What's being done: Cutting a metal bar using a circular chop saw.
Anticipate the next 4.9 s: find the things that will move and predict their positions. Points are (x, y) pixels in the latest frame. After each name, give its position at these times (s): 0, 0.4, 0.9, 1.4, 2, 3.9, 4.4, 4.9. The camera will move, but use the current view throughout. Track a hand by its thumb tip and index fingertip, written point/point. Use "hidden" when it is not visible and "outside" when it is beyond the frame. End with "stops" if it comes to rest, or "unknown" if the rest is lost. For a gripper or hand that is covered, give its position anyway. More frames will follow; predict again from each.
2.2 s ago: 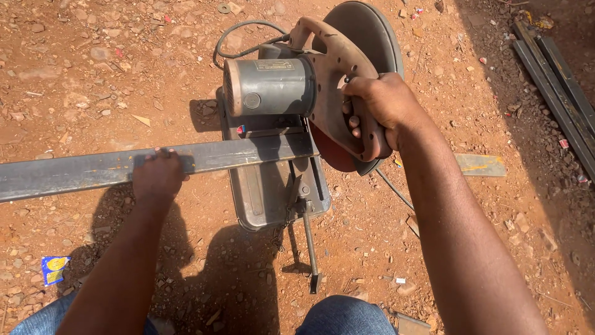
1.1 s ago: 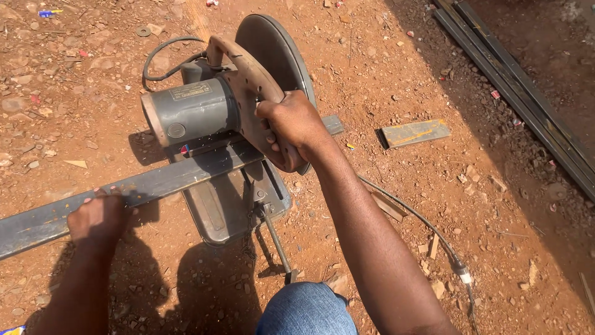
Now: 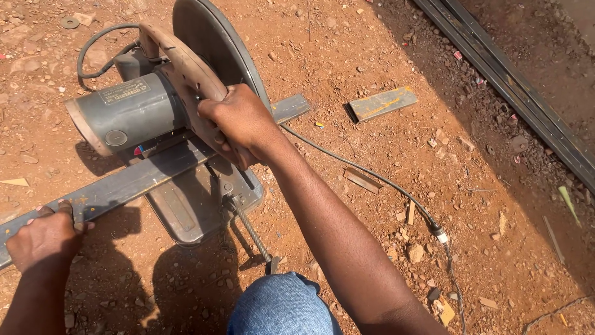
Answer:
long grey rectangular metal bar: (125, 184) (124, 184) (128, 188) (125, 189) (129, 189) outside (51, 213) (51, 232)
chop saw head with brown handle: (186, 95) (185, 96) (188, 103) (186, 99) (185, 100) hidden (132, 49) (140, 42)
left hand: (93, 227)/(62, 210) (93, 227)/(60, 202) (93, 222)/(66, 211) (74, 214)/(61, 189) (90, 218)/(78, 212) (198, 272)/(203, 264) (37, 253)/(43, 252) (73, 252)/(51, 208)

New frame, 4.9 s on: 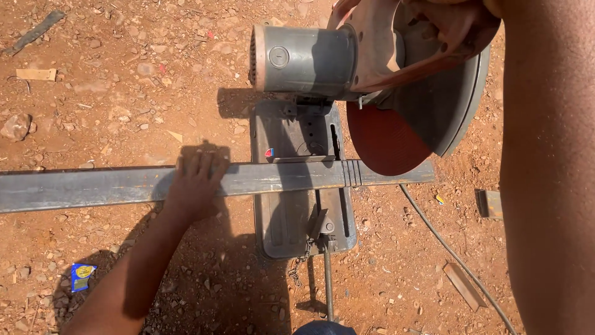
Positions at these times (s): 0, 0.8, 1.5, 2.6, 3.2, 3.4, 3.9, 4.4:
long grey rectangular metal bar: (218, 180) (220, 181) (216, 170) (217, 174) (222, 168) (223, 169) (232, 165) (236, 171)
chop saw head with brown handle: (381, 63) (358, 97) (350, 106) (356, 94) (352, 112) (352, 113) (364, 113) (360, 118)
left hand: (217, 201)/(221, 160) (220, 191)/(233, 162) (217, 190)/(236, 159) (219, 177)/(213, 149) (206, 177)/(203, 177) (206, 175)/(203, 178) (207, 179)/(205, 176) (214, 171)/(206, 188)
right hand: (418, 11)/(420, 11) (404, 91)/(415, 76) (382, 129)/(379, 120) (388, 80)/(388, 89) (379, 126)/(379, 129) (374, 130)/(376, 133) (381, 138)/(380, 144) (377, 143)/(378, 148)

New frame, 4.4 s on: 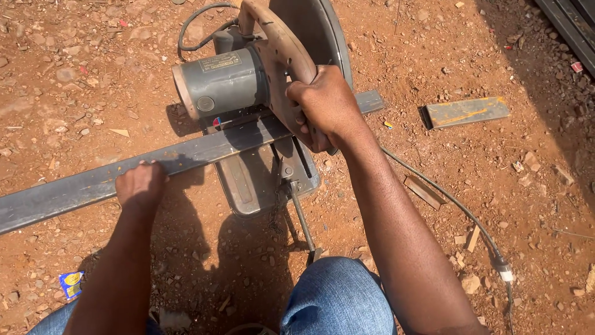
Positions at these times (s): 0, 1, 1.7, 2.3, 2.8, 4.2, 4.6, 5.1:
long grey rectangular metal bar: (184, 156) (193, 152) (193, 150) (192, 145) (198, 145) (186, 153) (181, 150) (187, 151)
chop saw head with brown handle: (271, 73) (273, 76) (276, 80) (277, 65) (276, 67) (277, 43) (273, 53) (283, 42)
left hand: (162, 163)/(161, 182) (165, 175)/(156, 173) (167, 173)/(163, 164) (171, 159)/(166, 135) (180, 161)/(168, 144) (186, 166)/(177, 143) (183, 154)/(177, 138) (189, 160)/(161, 133)
right hand: (294, 93)/(297, 98) (292, 99)/(296, 100) (295, 101)/(298, 100) (295, 90)/(301, 102) (297, 96)/(303, 102) (295, 26)/(302, 42) (300, 57)/(302, 70) (296, 13)/(304, 31)

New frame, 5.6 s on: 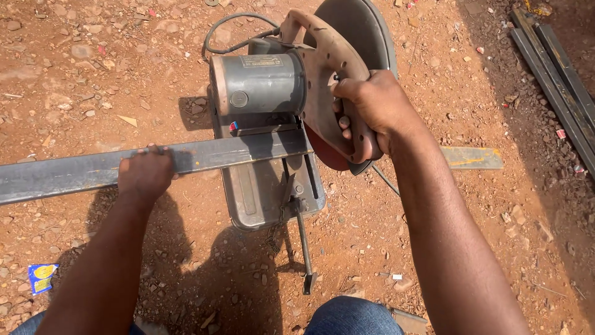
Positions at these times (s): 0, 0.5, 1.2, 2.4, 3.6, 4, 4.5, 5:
long grey rectangular metal bar: (190, 158) (203, 150) (204, 146) (204, 146) (204, 150) (205, 150) (204, 153) (200, 159)
chop saw head with brown handle: (316, 84) (317, 83) (310, 77) (308, 83) (312, 89) (313, 92) (311, 90) (319, 71)
left hand: (174, 173)/(164, 157) (171, 170)/(168, 155) (165, 169)/(157, 153) (167, 169)/(157, 144) (175, 161)/(164, 140) (178, 163)/(164, 149) (193, 168)/(174, 147) (186, 171)/(177, 150)
right hand: (335, 90)/(336, 99) (336, 100)/(335, 111) (320, 104)/(321, 112) (319, 114)/(321, 119) (326, 115)/(327, 125) (326, 118)/(328, 124) (326, 117)/(326, 126) (331, 57)/(332, 72)

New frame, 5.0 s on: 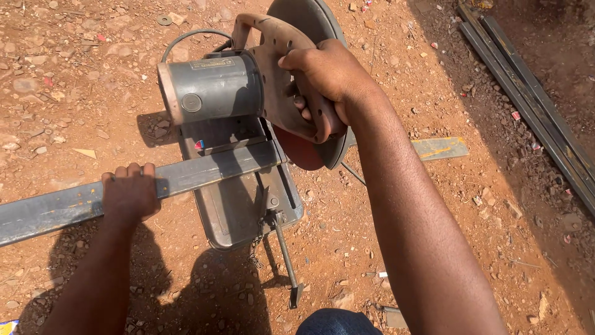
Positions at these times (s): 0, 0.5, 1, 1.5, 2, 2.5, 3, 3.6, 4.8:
long grey rectangular metal bar: (169, 180) (170, 184) (167, 183) (159, 179) (159, 174) (151, 180) (147, 177) (153, 174) (158, 172)
chop saw head with brown handle: (274, 82) (275, 85) (272, 84) (269, 90) (267, 92) (262, 80) (262, 88) (261, 91) (259, 96)
left hand: (155, 194)/(143, 173) (152, 194)/(147, 173) (156, 194)/(149, 176) (160, 184)/(152, 171) (159, 181)/(157, 167) (160, 195)/(129, 162) (128, 201)/(114, 188) (122, 202)/(116, 194) (120, 199)/(106, 196)
right hand: (284, 67)/(288, 81) (289, 66)/(292, 76) (288, 71)/(293, 85) (287, 90)/(289, 102) (287, 103)/(290, 115) (276, 56)/(281, 72) (280, 88)/(284, 100) (279, 109)/(281, 121) (274, 122)/(275, 128)

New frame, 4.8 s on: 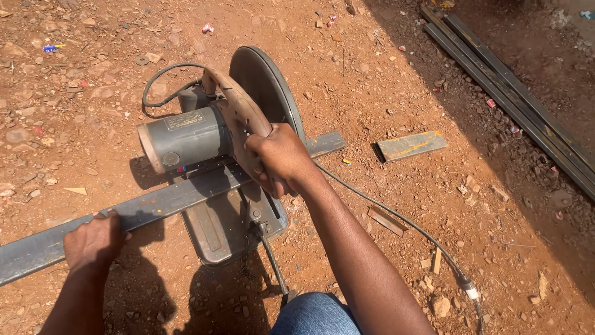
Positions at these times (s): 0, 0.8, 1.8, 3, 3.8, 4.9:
chop saw head with brown handle: (234, 126) (232, 126) (230, 120) (227, 123) (233, 95) (234, 115)
left hand: (127, 231)/(115, 230) (129, 225)/(119, 222) (138, 206)/(125, 186) (148, 206)/(140, 198) (138, 224)/(134, 198) (142, 217)/(140, 197)
right hand: (250, 146)/(253, 150) (251, 152)/(254, 153) (247, 135)/(253, 146) (247, 140)/(251, 149) (243, 77)/(254, 91) (251, 114)/(258, 124)

